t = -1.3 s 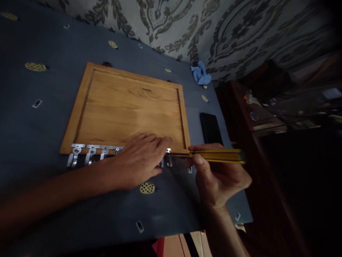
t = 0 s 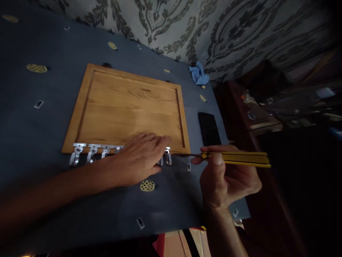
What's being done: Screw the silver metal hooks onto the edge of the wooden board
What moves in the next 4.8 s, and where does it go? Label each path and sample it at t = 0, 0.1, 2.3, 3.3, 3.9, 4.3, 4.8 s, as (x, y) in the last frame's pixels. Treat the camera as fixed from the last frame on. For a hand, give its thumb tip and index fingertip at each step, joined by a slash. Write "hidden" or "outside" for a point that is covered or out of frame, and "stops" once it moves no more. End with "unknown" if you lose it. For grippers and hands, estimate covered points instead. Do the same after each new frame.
yellow and black screwdriver: (224, 157) (218, 157) (195, 207) (194, 205) (185, 159) (188, 162) (210, 165)
right hand: (209, 150)/(203, 153) (206, 150)/(201, 154) (189, 206)/(192, 194) (193, 196)/(190, 185) (187, 158)/(181, 146) (185, 158)/(180, 149) (201, 162)/(199, 152)

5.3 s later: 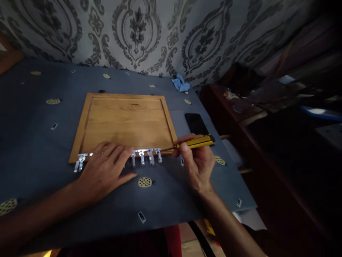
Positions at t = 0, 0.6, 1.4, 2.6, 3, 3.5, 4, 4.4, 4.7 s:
yellow and black screwdriver: (191, 143) (191, 141) (197, 140) (186, 142) (186, 141) (184, 144) (185, 144) (190, 139) (188, 140)
left hand: (137, 168)/(134, 150) (130, 160)/(137, 149) (129, 160)/(133, 152) (136, 193)/(141, 190) (138, 194)/(140, 191) (138, 191)/(139, 191) stops
right hand: (181, 142)/(177, 143) (180, 138)/(176, 140) (180, 136)/(176, 135) (168, 141)/(169, 145) (165, 139)/(167, 137) (166, 145)/(165, 145) (171, 142)/(170, 143) (175, 137)/(172, 142) (172, 139)/(169, 142)

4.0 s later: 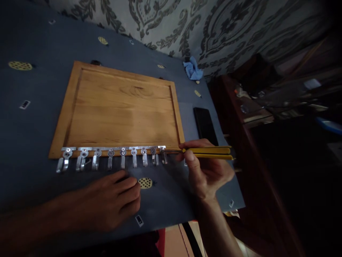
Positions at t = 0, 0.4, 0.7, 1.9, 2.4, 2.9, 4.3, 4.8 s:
yellow and black screwdriver: (201, 152) (211, 149) (205, 149) (208, 152) (175, 156) (143, 167) (43, 76) (43, 76)
left hand: (135, 202)/(136, 199) (137, 200)/(136, 199) (136, 200)/(136, 198) (137, 200)/(134, 200) (145, 223)/(148, 214) outside/(138, 256) unknown
right hand: (187, 150)/(184, 151) (193, 144)/(186, 149) (186, 144)/(181, 148) (189, 147)/(185, 150) (161, 164)/(154, 153) (135, 206)/(144, 181) (194, 153)/(185, 146) (198, 151)/(189, 141)

